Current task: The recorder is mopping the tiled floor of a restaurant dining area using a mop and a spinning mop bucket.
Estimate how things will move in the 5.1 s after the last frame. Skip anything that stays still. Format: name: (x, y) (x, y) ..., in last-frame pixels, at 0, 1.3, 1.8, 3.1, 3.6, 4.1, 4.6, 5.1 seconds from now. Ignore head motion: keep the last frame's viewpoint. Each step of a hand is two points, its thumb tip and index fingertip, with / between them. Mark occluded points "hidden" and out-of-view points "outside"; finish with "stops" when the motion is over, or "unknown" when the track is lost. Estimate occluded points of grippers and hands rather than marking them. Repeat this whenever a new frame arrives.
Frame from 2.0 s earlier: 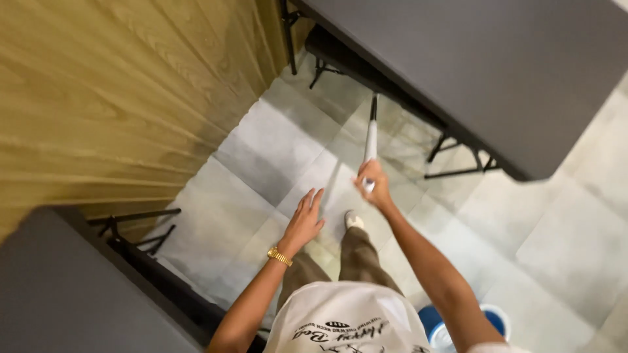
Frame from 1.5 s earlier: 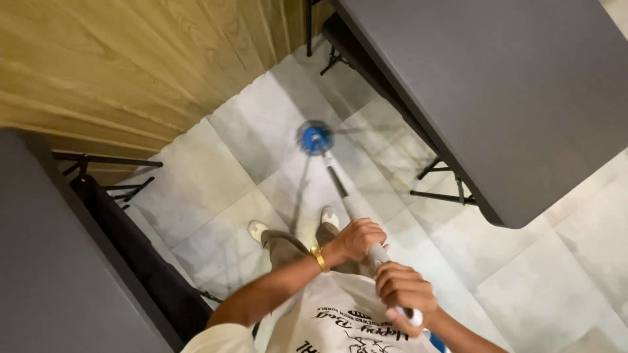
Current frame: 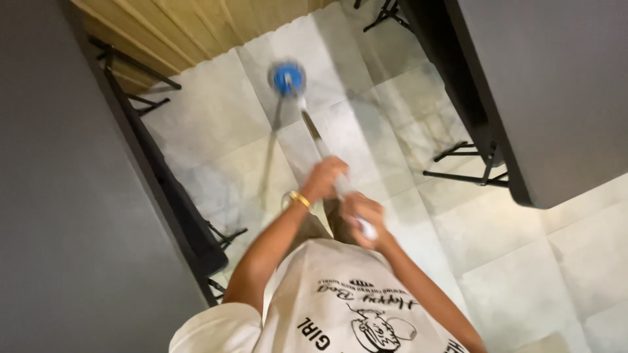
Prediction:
spin mop with grey handle and blue head: (319, 145) (371, 183) (463, 200) outside outside outside outside outside
left hand: (341, 189)/(347, 177) (374, 218)/(365, 205) (424, 226)/(424, 217) outside outside outside outside outside
right hand: (349, 219)/(345, 221) (363, 247)/(366, 247) (506, 180)/(496, 189) outside unknown

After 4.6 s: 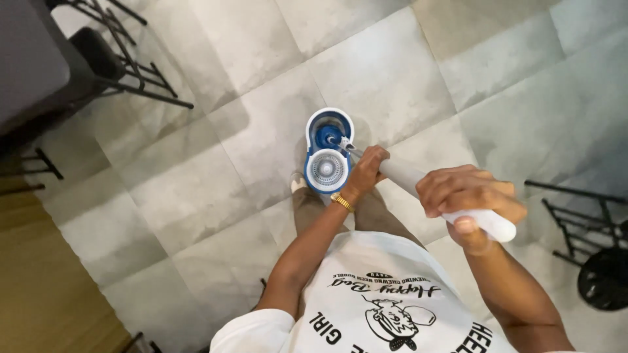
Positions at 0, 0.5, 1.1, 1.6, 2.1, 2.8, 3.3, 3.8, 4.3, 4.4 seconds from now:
spin mop with grey handle and blue head: (378, 163) (405, 161) (425, 143) (418, 117) (436, 87) (412, 68) (408, 68) (406, 75) (403, 86) (400, 87)
left hand: (393, 168)/(388, 160) (403, 156)/(399, 149) (402, 132)/(404, 131) (397, 115)/(395, 107) (386, 115)/(378, 98) (374, 115)/(362, 97) (370, 109)/(358, 96) (376, 103)/(363, 89) (376, 116)/(362, 102) (375, 120)/(361, 105)
right hand: (466, 225)/(448, 213) (519, 227)/(494, 219) (525, 206)/(504, 200) (468, 129)/(458, 129) (448, 83)/(439, 89) (424, 45)/(422, 56) (417, 51)/(415, 62) (412, 60)/(412, 68) (407, 71)/(410, 72) (404, 83)/(406, 80)

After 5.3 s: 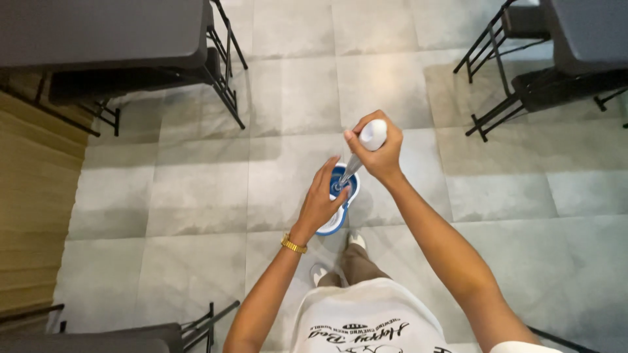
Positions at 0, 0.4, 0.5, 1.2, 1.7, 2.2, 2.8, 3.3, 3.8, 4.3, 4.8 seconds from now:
spin mop with grey handle and blue head: (353, 165) (355, 136) (355, 130) (351, 108) (338, 107) (336, 136) (357, 194) (364, 230) (387, 271) (411, 329) outside
left hand: (349, 187)/(337, 157) (373, 134)/(364, 113) (374, 128)/(367, 113) (354, 106)/(346, 106) (324, 109)/(326, 119) (337, 145)/(341, 150) (374, 217)/(373, 217) (369, 253)/(366, 241) (438, 340)/(422, 340) outside outside
right hand: (346, 129)/(358, 131) (343, 99)/(351, 103) (341, 88)/(354, 115) (345, 61)/(361, 83) (326, 68)/(339, 89) (330, 112)/(339, 126) (365, 208)/(371, 216) (370, 249)/(358, 240) (363, 250)/(364, 247) (370, 283)/(377, 284) (426, 351)/(432, 351)

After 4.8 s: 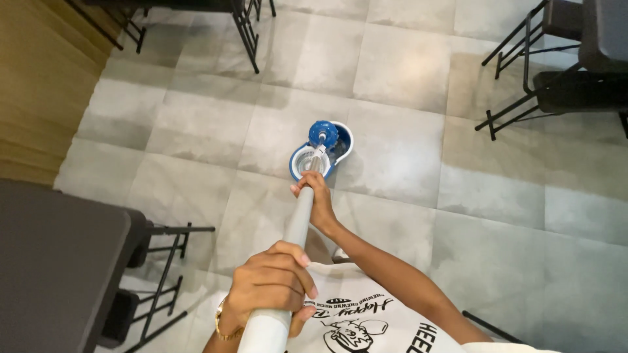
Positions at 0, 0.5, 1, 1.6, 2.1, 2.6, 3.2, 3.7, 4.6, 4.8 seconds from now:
spin mop with grey handle and blue head: (307, 194) (328, 214) (330, 195) (304, 135) (277, 128) (279, 145) (256, 157) (245, 147) (269, 173) (267, 179)
left hand: (322, 303)/(294, 310) (375, 285)/(357, 303) (368, 217)/(353, 231) (341, 120)/(324, 121) (315, 122)/(305, 123) (292, 149)/(289, 150) (271, 162)/(276, 167) (266, 168)/(278, 175) (278, 164)/(291, 161) (282, 171)/(290, 167)
right hand: (293, 187)/(299, 190) (305, 206)/(310, 210) (324, 198)/(315, 185) (261, 77)/(276, 110) (254, 69)/(262, 103) (279, 120)/(281, 137) (229, 116)/(242, 141) (198, 115)/(222, 131) (262, 155)/(273, 170) (254, 159)/(265, 176)

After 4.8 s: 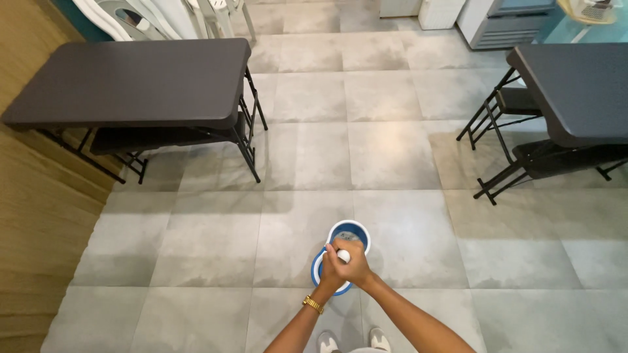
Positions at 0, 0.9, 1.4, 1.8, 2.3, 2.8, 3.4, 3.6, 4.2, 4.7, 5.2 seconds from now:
spin mop with grey handle and blue head: (339, 262) (345, 271) (341, 261) (343, 252) (340, 247) (334, 273) (335, 290) (346, 283) (375, 231) (400, 186) (429, 117)
blue and white spin mop bucket: (341, 257) (341, 257) (341, 257) (341, 257) (341, 257) (341, 257) (343, 245) (357, 226) (377, 195) (383, 179) (383, 179)
left hand: (351, 251)/(352, 247) (363, 270)/(351, 264) (362, 264)/(348, 261) (360, 252)/(347, 247) (338, 245)/(337, 244) (335, 277)/(340, 285) (344, 318)/(340, 322) (352, 319)/(351, 314) (376, 261)/(377, 251) (394, 201)/(399, 197) (426, 165)/(416, 151)
right hand: (327, 245)/(339, 258) (316, 246)/(334, 269) (315, 232)/(336, 259) (332, 231)/(340, 251) (324, 225)/(331, 243) (320, 271)/(326, 281) (312, 350)/outside (316, 345)/(327, 352) (357, 258)/(362, 264) (391, 193)/(395, 202) (429, 70)/(441, 88)

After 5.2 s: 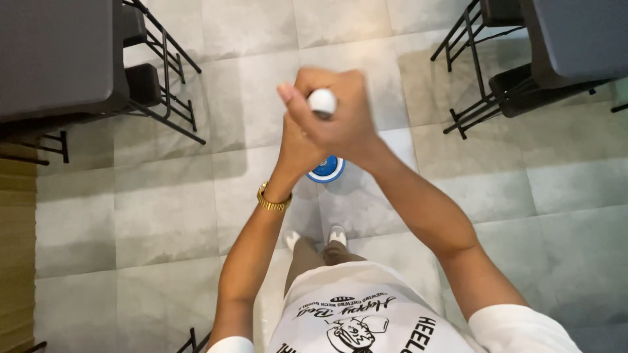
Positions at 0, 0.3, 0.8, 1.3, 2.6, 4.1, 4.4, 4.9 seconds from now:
spin mop with grey handle and blue head: (323, 127) (311, 129) (288, 122) (314, 112) (325, 78) (309, 114) (311, 112) (316, 130)
left hand: (339, 170)/(327, 149) (341, 145)/(345, 140) (322, 130)/(319, 128) (339, 126)/(335, 121) (322, 81)/(349, 83) (325, 123)/(326, 133) (331, 122)/(330, 132) (324, 137)/(331, 144)
right hand: (280, 91)/(308, 119) (285, 93)/(302, 116) (282, 92)/(288, 114) (303, 73)/(308, 96) (307, 44)/(324, 61) (280, 97)/(297, 106) (286, 96)/(300, 103) (305, 123)/(316, 129)

